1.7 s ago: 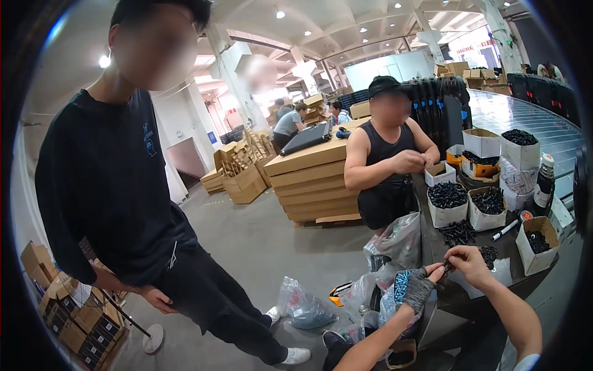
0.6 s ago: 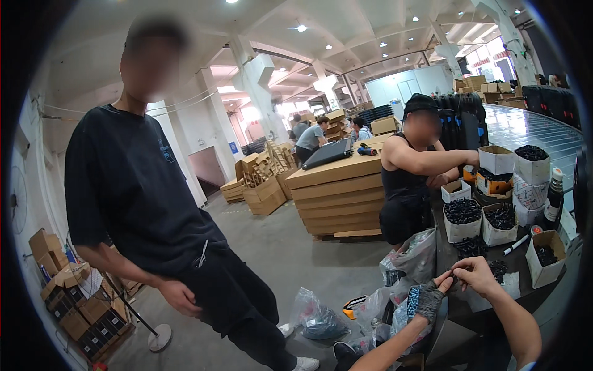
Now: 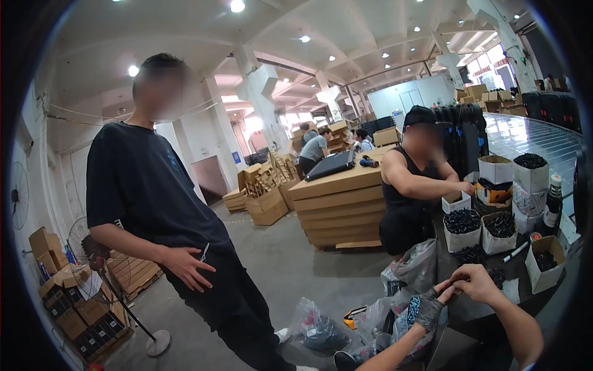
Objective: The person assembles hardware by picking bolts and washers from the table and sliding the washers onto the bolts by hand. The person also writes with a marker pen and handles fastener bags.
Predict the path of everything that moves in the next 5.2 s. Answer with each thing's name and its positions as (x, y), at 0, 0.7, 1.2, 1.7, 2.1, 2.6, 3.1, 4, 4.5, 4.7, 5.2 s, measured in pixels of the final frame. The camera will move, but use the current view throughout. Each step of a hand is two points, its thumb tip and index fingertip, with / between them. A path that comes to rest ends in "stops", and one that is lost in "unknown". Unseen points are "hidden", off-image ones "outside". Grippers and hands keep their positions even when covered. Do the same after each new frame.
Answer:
pair of black bolts: (452, 286) (453, 288) (451, 287) (440, 287) (443, 300) outside hidden hidden hidden hidden hidden
left hand: (449, 289)/(450, 281) (449, 291)/(449, 287) (446, 291)/(448, 283) (436, 290)/(437, 284) (426, 295)/(430, 287) (381, 338)/(383, 332) (373, 361)/(378, 348) outside/(385, 361) (391, 351)/(394, 343) (399, 331)/(404, 319) (458, 277)/(458, 263)
right hand: (457, 283)/(455, 281) (460, 287)/(458, 283) (457, 284)/(456, 281) (446, 286)/(444, 283) (452, 303)/(451, 297) outside outside outside outside outside outside

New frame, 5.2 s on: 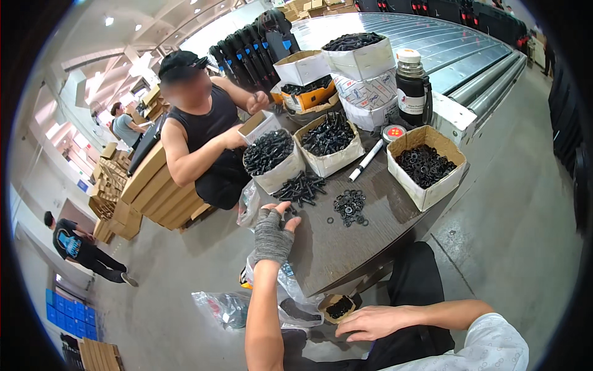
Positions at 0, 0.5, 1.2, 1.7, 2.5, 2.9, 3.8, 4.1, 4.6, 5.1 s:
pair of black bolts: hidden hidden hidden (284, 225) (300, 230) stops
left hand: (296, 220)/(286, 205) (298, 225)/(296, 216) (294, 228)/(293, 217) (285, 230)/(280, 217) (297, 235)/(293, 227) (301, 237)/(298, 229) (296, 236)/(294, 228) (293, 234)/(293, 228) (294, 236)/(291, 228) (296, 239)/(292, 230)
right hand: (350, 341)/(338, 335) (362, 340)/(352, 333) (308, 221)/(307, 214) (290, 222)/(287, 218) (342, 220)/(339, 192) (346, 221)/(344, 211) (339, 215)/(336, 209) (345, 255)/(341, 238) (336, 258)/(337, 248) (335, 234)/(332, 225)

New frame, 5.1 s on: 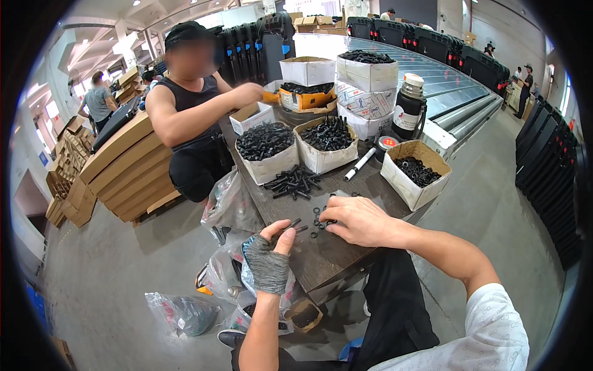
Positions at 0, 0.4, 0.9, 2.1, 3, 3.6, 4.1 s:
pair of black bolts: (296, 226) (293, 229) (299, 224) (277, 216) (284, 216) (287, 219) (286, 220)
black washer: hidden hidden (303, 215) (285, 222) hidden hidden hidden
left hand: (291, 231)/(285, 222) (289, 234)/(285, 226) (295, 230)/(289, 223) (269, 222)/(266, 215) (284, 221)/(280, 206) (283, 225)/(279, 216) (281, 224)/(279, 216)
right hand: (332, 229)/(327, 220) (325, 228)/(326, 223) (308, 213)/(305, 215) (291, 225)/(288, 213) (298, 215)/(292, 206) (347, 229)/(335, 221) (359, 264)/(343, 243)

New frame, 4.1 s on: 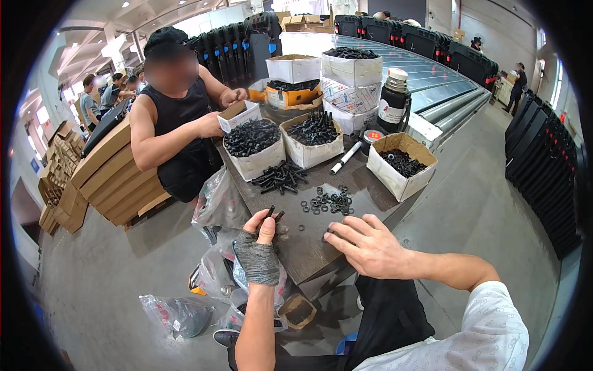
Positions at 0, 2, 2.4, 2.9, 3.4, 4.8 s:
pair of black bolts: (274, 214) (310, 220) (296, 215) (284, 214) (285, 210) (285, 223)
black washer: hidden (318, 216) (301, 208) (283, 214) (280, 198) hidden
left hand: (270, 218)/(268, 211) (304, 227)/(300, 217) (292, 220)/(289, 213) (277, 217)/(284, 212) (278, 219)/(285, 214) (292, 229)/(280, 210)
right hand: (348, 256)/(332, 235) (329, 215)/(320, 210) (311, 214)/(306, 208) (292, 215)/(290, 208) (287, 201)/(283, 196) (288, 219)/(285, 213)

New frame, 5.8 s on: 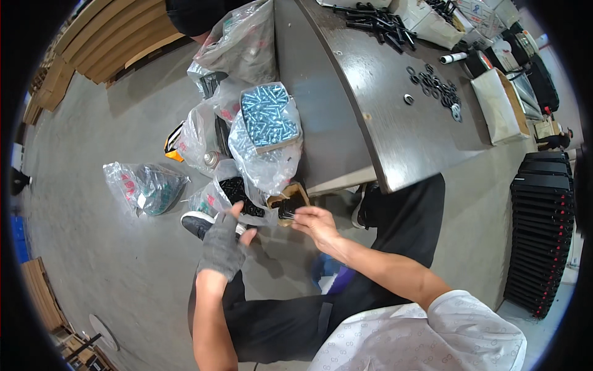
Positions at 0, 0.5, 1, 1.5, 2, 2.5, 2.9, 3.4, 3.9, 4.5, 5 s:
pair of black bolts: hidden hidden hidden hidden hidden hidden hidden hidden (400, 17) (391, 43) (376, 44)
left hand: (252, 234)/(240, 206) (240, 258)/(231, 231) (255, 260)/(246, 231) (255, 261)/(248, 230) (263, 207)/(262, 188) (361, 53)/(352, 40) (329, 36)/(321, 27) (340, 31)/(337, 25) (392, 28)/(365, 11) (379, 53)/(364, 37) (365, 62)/(352, 40)
right hand: (294, 216)/(294, 211) (281, 211)/(283, 209) (279, 204)/(282, 206) (277, 210)/(287, 208) (275, 232)/(275, 230) (439, 156)/(444, 149) (384, 59)/(394, 54) (407, 41)/(406, 38) (436, 26)/(431, 19) (419, 48)/(407, 36) (406, 53)/(396, 41)

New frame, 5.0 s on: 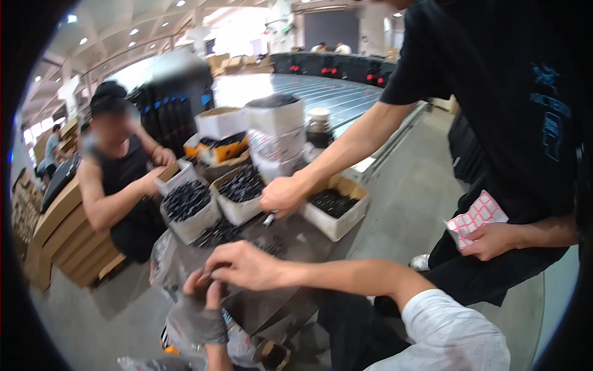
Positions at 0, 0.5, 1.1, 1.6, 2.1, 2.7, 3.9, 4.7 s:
pair of black bolts: (207, 275) (211, 284) (217, 284) (221, 282) (226, 280) (220, 278) (221, 281) (228, 281)
left hand: (211, 284)/(201, 275) (207, 292)/(201, 284) (215, 290)/(210, 283) (219, 287)/(216, 281) (225, 287)/(218, 283) (213, 286)/(209, 280) (216, 287)/(212, 281) (222, 288)/(219, 281)
right hand: (216, 275)/(211, 269) (228, 279)/(223, 270) (248, 272)/(252, 266) (248, 257)/(250, 255) (240, 274)/(237, 273) (247, 283)/(244, 274) (260, 266)/(253, 261) (250, 258)/(243, 251)

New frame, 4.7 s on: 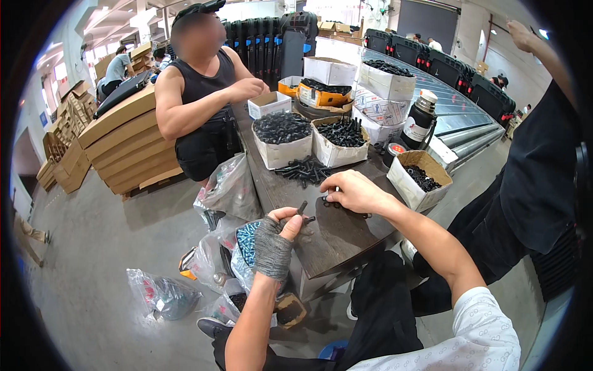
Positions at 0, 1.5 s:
right hand: (329, 199)/(323, 191) (307, 199)/(300, 197)

